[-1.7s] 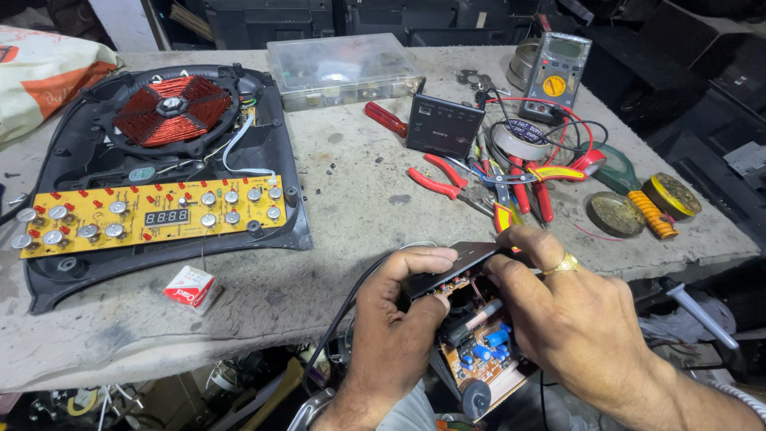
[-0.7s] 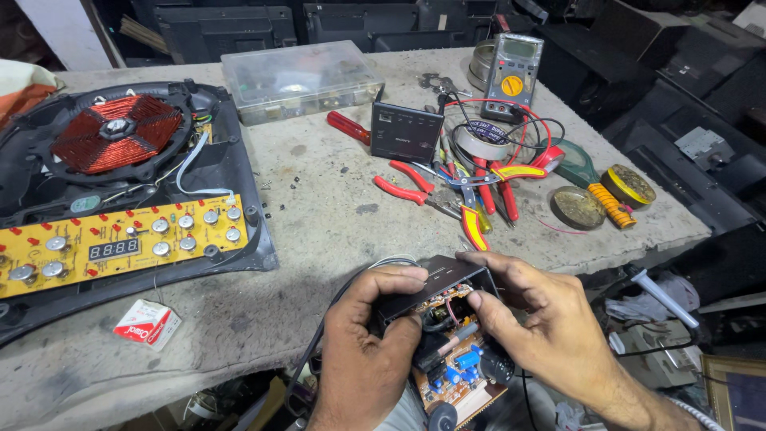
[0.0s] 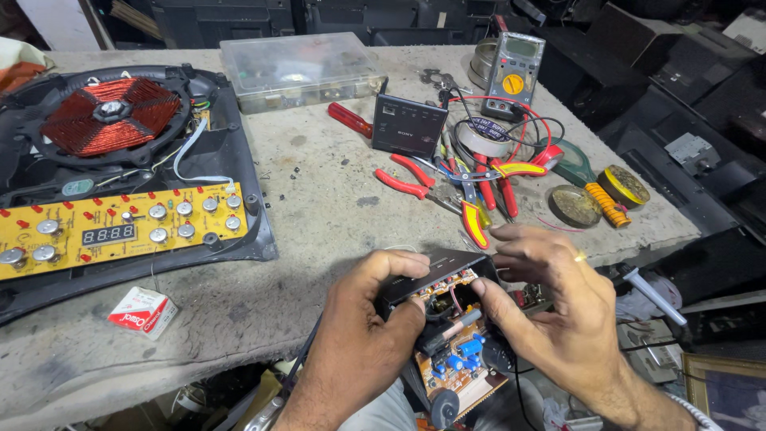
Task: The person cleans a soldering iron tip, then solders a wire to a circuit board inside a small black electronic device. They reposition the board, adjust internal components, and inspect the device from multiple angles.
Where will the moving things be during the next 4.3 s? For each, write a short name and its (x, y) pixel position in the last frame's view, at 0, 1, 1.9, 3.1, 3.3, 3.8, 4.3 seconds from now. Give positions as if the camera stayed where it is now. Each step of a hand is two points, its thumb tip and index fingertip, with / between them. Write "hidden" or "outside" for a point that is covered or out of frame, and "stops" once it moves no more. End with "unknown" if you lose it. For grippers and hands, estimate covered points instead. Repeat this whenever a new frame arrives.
small black radio casing: (452, 321) (463, 333) (455, 331) (455, 340) (453, 339) (456, 343) (453, 332)
left hand: (411, 302)/(419, 271) (428, 295)/(430, 267) (423, 306)/(431, 272) (414, 297)/(430, 273) (415, 300)/(430, 273) (411, 314)/(429, 280) (408, 287)/(425, 260)
right hand: (481, 285)/(498, 244) (497, 309)/(494, 291) (491, 305)/(492, 287) (476, 296)/(487, 277) (476, 289)/(495, 252) (472, 301)/(447, 272) (463, 285)/(436, 270)

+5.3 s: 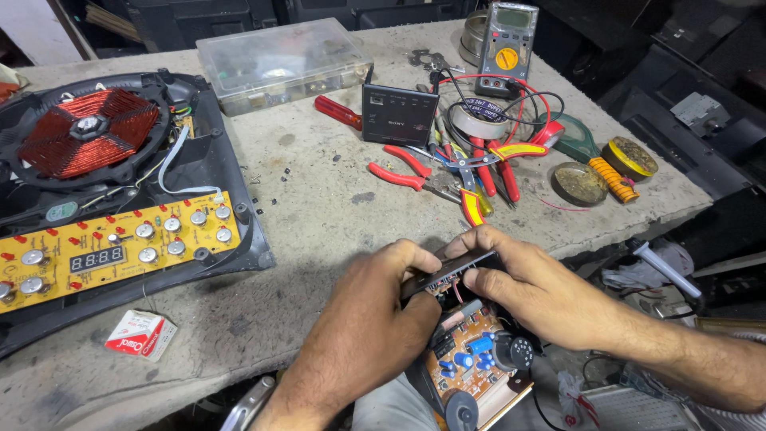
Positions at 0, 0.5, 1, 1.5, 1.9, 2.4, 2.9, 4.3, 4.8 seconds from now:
small black radio casing: (467, 328) (468, 329) (468, 331) (465, 308) (452, 273) (455, 271) (454, 269) (443, 260) (447, 253)
brown circuit board with blue capacitors and black dials: (474, 360) (470, 356) (471, 358) (472, 327) (470, 279) (472, 277) (468, 272) (464, 260) (477, 243)
left hand: (427, 297)/(431, 268) (437, 284)/(433, 275) (436, 291)/(431, 273) (413, 272)/(420, 266) (401, 279)/(417, 220) (418, 337)/(403, 267) (411, 340)/(397, 298) (403, 309)/(339, 249) (427, 304)/(354, 258)
right hand: (472, 278)/(450, 265) (462, 275)/(448, 259) (484, 277)/(458, 236) outside/(557, 325) (512, 345)/(521, 242) (555, 285)/(504, 227) (533, 273)/(500, 227) (529, 273)/(483, 220) (547, 236)/(481, 204)

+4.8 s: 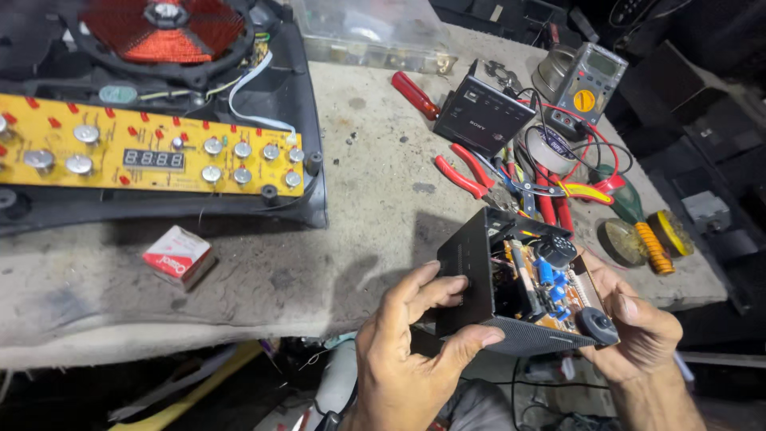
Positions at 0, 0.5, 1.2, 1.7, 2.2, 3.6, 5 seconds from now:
left hand: (496, 336)/(429, 265) (488, 332)/(422, 249) (493, 338)/(426, 251) (492, 338)/(425, 242) (492, 340)/(427, 244) (497, 343)/(433, 236) (495, 335)/(434, 213)
right hand: (624, 302)/(542, 245) (632, 295)/(559, 251) (626, 306)/(558, 258) (619, 310)/(545, 252) (616, 310)/(541, 251) (616, 314)/(541, 251) (615, 312)/(544, 257)

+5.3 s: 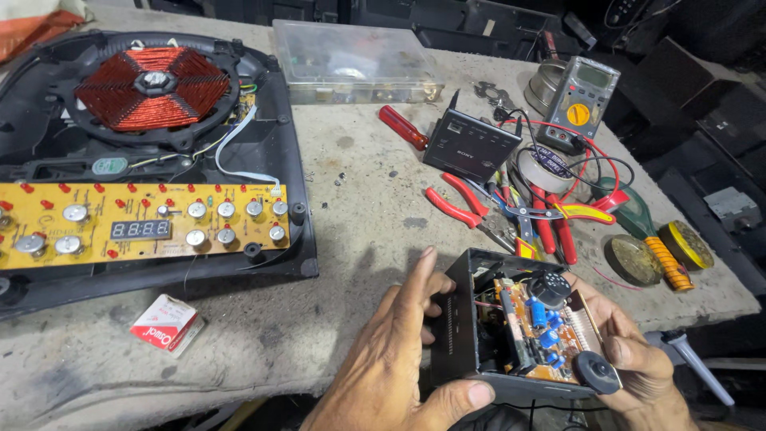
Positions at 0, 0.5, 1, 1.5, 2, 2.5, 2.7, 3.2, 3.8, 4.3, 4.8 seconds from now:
small black radio casing: (510, 329) (523, 338) (524, 342) (517, 340) (523, 351) (520, 355) (517, 354) (516, 366) (514, 375) (517, 355) (504, 349)
brown circuit board with blue capacitors and black dials: (545, 332) (553, 345) (551, 350) (544, 346) (554, 358) (551, 361) (548, 360) (554, 374) (551, 382) (544, 361) (516, 356)
left hand: (482, 391)/(416, 254) (490, 400)/(411, 269) (487, 406)/(405, 266) (483, 403)/(405, 267) (484, 421)/(416, 283) (476, 418)/(409, 284) (476, 417)/(405, 282) outside/(427, 317) outside/(426, 326) (466, 425)/(421, 310) (459, 425)/(407, 282)
right hand: (616, 346)/(533, 278) (630, 274)/(578, 246) (480, 295)/(452, 246) (467, 298)/(444, 284) (474, 321)/(437, 285) (479, 352)/(442, 300) (477, 347)/(442, 292) (484, 356)/(427, 298) (477, 368)/(437, 309) (470, 339)/(428, 268) (585, 313)/(568, 282)

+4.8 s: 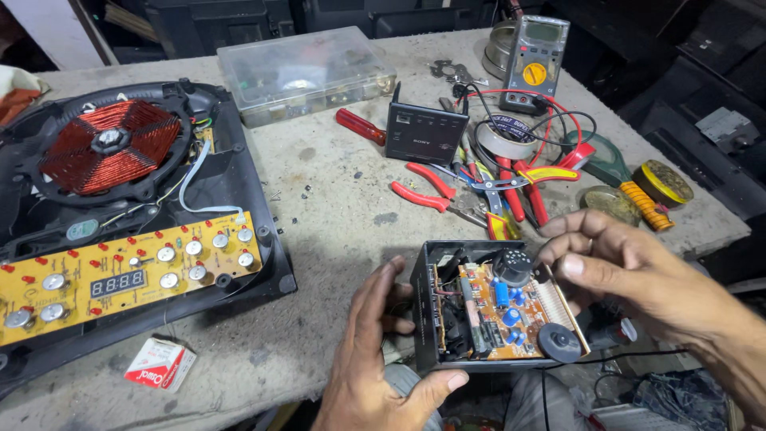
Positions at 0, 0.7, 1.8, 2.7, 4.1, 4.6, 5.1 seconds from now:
small black radio casing: (493, 306) (503, 350) (492, 343) (482, 344) (471, 330) (474, 332) (478, 337)
brown circuit board with blue capacitors and black dials: (512, 311) (521, 338) (502, 332) (492, 336) (475, 320) (475, 320) (476, 328)
left hand: (459, 381)/(387, 263) (501, 404)/(418, 287) (497, 404)/(419, 298) (492, 428)/(422, 298) (446, 393)/(427, 298) (449, 416)/(388, 264) (500, 417)/(392, 268)
right hand: (565, 258)/(550, 232) (561, 322)/(525, 290) (530, 321)/(518, 270) (514, 322)/(508, 272) (493, 298)/(495, 254) (493, 303)/(497, 253) (495, 309)/(503, 258)

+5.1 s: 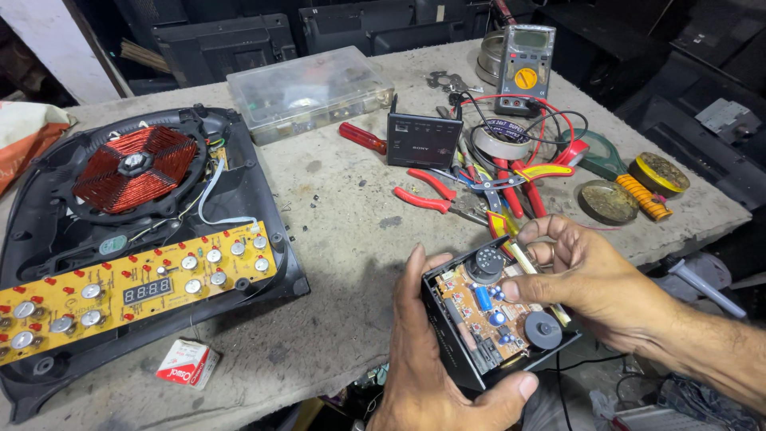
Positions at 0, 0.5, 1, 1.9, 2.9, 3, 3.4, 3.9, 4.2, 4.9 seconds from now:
small black radio casing: (496, 314) (502, 322) (499, 318) (483, 297) (482, 289) (483, 291) (474, 279) (470, 233) (468, 230) (466, 251)
brown circuit board with blue capacitors and black dials: (493, 309) (497, 318) (494, 310) (478, 281) (483, 281) (485, 281) hidden hidden hidden hidden
left hand: (521, 382)/(410, 252) (529, 393)/(426, 248) (527, 383)/(491, 294) (486, 341)/(475, 271) (485, 342)/(488, 320) (488, 343)/(487, 322) (482, 239)/(469, 242) (482, 186)/(482, 182) (485, 201)/(484, 182) (486, 209)/(478, 208)
right hand: (511, 289)/(515, 242) (516, 296)/(523, 244) (506, 289)/(504, 243) (535, 246)/(514, 247) (526, 355)/(517, 322) (529, 355)/(518, 321) (523, 282)/(506, 235) (522, 205)/(509, 183) (523, 198)/(510, 187) (526, 218)/(516, 204)

